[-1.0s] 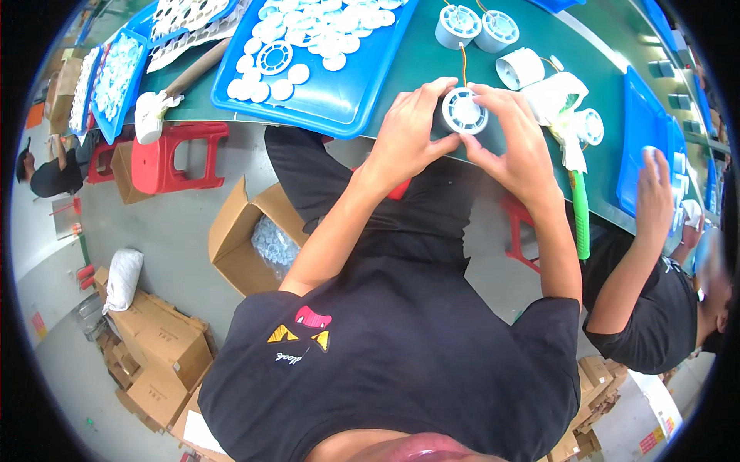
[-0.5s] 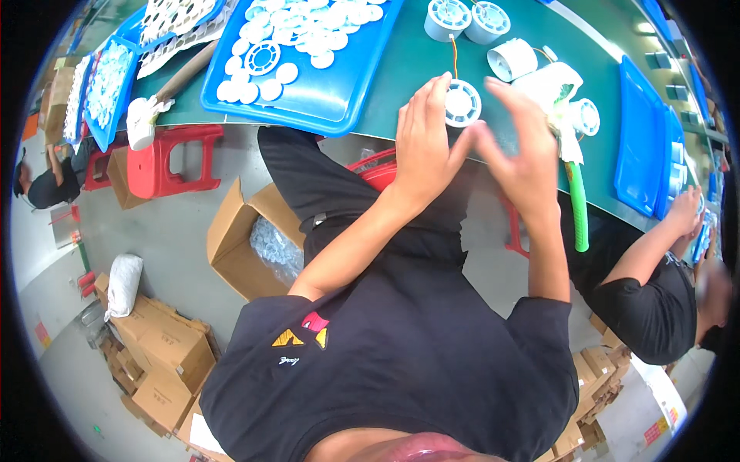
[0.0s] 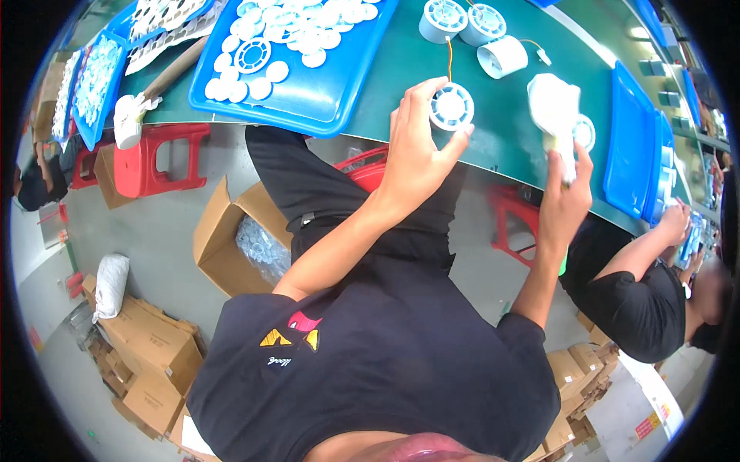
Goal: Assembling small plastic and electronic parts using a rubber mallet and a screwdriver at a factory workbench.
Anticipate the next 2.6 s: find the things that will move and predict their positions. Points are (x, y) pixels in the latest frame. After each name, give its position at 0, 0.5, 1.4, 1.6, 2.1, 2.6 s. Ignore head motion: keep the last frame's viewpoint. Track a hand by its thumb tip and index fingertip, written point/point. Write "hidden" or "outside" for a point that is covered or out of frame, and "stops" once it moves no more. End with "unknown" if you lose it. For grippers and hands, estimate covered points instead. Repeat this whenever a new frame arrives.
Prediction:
white cylindrical plastic housing with wire: (451, 107) (444, 104) (438, 99) (439, 99) (441, 92) (448, 94)
white-wrapped mallet with green handle: (558, 129) (523, 131) (518, 150) (550, 140) (554, 153) (565, 105)
left hand: (467, 131)/(441, 81) (461, 132)/(444, 75) (447, 119)/(435, 70) (443, 120)/(438, 68) (448, 118)/(422, 55) (456, 122)/(431, 53)
right hand: (555, 152)/(576, 143) (524, 152)/(517, 145) (513, 163)/(508, 146) (552, 153)/(536, 132) (549, 168)/(539, 148) (565, 121)/(546, 109)

